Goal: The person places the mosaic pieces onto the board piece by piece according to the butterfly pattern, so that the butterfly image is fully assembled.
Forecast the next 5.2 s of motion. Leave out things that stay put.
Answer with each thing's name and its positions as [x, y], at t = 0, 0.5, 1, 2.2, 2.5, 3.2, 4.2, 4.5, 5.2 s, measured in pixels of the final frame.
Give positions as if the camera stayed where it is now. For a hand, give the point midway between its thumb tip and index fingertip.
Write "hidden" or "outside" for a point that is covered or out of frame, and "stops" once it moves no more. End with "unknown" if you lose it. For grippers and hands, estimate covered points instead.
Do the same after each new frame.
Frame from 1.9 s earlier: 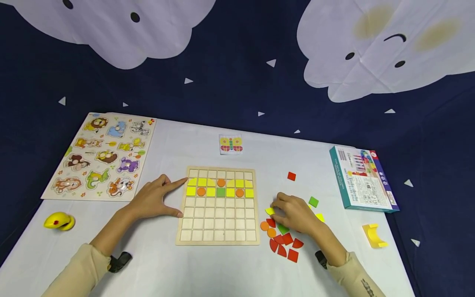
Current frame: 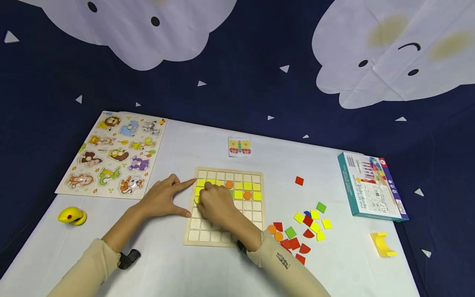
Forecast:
yellow square tile: [299, 218] [299, 218] [299, 218] [299, 218] [299, 216] [290, 214] [227, 202] [214, 200] [207, 201]
right hand: [204, 205] [202, 202] [199, 204] [292, 214] [301, 219] [294, 218] [232, 206] [221, 205] [212, 202]

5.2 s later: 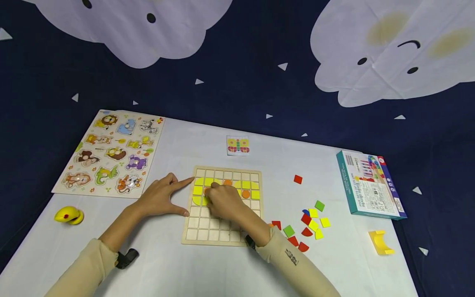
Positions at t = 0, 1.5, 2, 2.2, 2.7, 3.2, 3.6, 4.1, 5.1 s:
yellow square tile: [314, 213] [314, 213] [314, 213] [315, 212] [314, 212] [313, 212] [299, 208] [272, 206] [224, 204]
right hand: [210, 201] [280, 207] [307, 213] [313, 214] [316, 215] [315, 214] [302, 211] [276, 208] [230, 209]

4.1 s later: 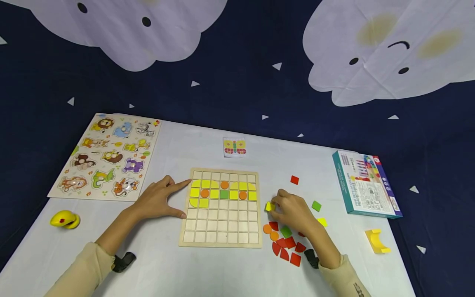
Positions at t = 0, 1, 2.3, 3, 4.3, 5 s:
yellow square tile: [269, 207] [221, 205] [214, 203] stops
green square tile: [286, 232] [286, 232] [286, 232] hidden [287, 227] [259, 212]
right hand: [273, 209] [227, 210] [228, 205] [274, 218] [287, 230] [261, 214]

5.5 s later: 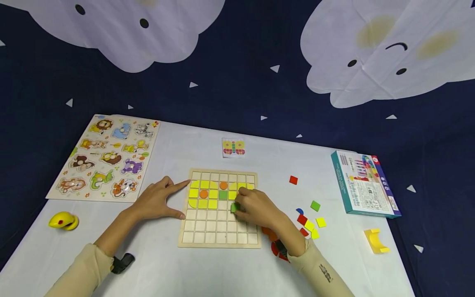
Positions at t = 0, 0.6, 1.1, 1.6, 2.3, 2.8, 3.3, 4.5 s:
green square tile: [235, 207] [223, 203] stops
yellow square tile: [310, 226] [310, 226] [310, 226] [310, 226] [310, 226] [310, 226] [310, 224] [270, 211]
right hand: [237, 210] [226, 206] [225, 208] [252, 206] [293, 213] [309, 221] [311, 227] [273, 213]

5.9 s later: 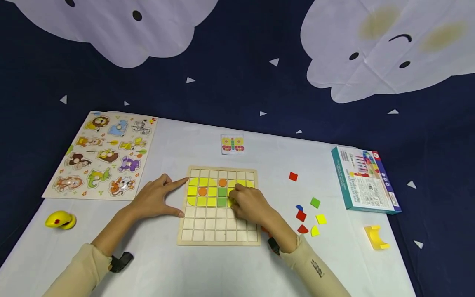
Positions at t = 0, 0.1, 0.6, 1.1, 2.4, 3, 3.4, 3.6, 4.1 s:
yellow square tile: [321, 219] [321, 219] [321, 219] hidden [323, 219] [310, 215] [289, 209] [276, 206] [251, 204]
right hand: [233, 204] [233, 204] [250, 208] [290, 213] [326, 223] [314, 217] [293, 211] [279, 208] [254, 206]

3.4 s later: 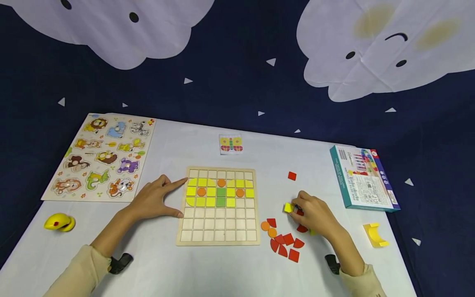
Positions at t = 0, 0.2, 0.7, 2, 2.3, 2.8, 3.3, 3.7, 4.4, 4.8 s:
yellow square tile: [288, 208] [274, 205] [249, 204] [240, 202] stops
right hand: [292, 210] [278, 207] [253, 206] [261, 207] [291, 214] [316, 230] [314, 232] stops

